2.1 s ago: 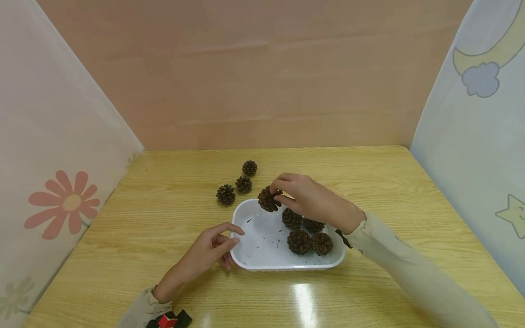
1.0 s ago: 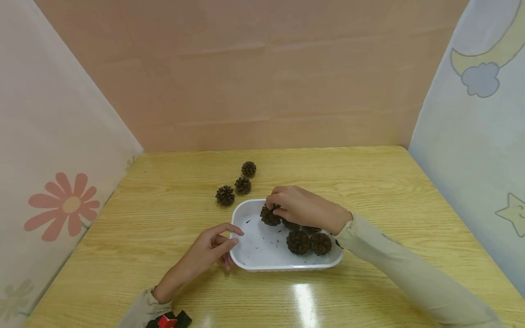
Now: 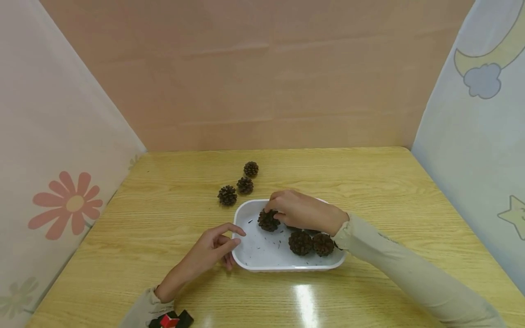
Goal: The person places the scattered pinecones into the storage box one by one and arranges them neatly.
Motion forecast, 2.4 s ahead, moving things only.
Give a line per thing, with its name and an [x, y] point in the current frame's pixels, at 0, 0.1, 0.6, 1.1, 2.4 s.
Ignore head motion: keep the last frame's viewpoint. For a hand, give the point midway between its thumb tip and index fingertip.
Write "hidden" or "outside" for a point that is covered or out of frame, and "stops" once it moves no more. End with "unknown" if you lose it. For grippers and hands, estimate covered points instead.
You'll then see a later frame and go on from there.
right hand: [273, 218] [273, 218] [272, 214] [268, 199] [250, 178]

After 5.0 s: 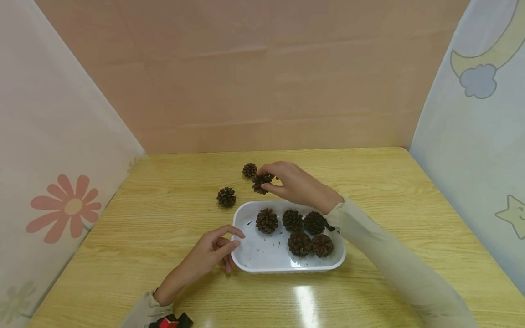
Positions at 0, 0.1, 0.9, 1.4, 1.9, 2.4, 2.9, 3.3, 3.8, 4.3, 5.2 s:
brown pinecone: [262, 183] [262, 186] [271, 209] [278, 226] [274, 238] stops
left hand: [245, 242] [245, 242] [245, 243] [245, 242] [244, 243] [245, 242] [245, 242] [245, 242] [245, 241] [245, 242] [240, 228]
right hand: [262, 183] [263, 185] [274, 212] [280, 228] [279, 242] [281, 243] [282, 241] [284, 238] [282, 225] [271, 206] [234, 189]

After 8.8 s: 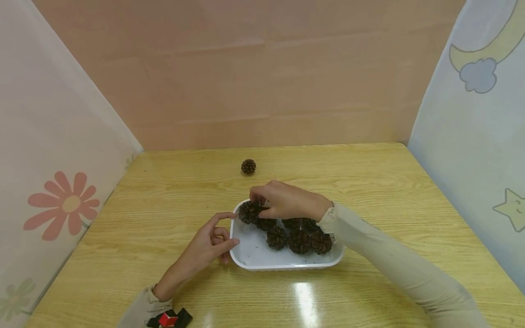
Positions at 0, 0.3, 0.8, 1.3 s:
dark spiky pinecone: [249, 212] [246, 215] [249, 217] [249, 227]
right hand: [258, 212] [255, 216] [256, 217] [259, 196]

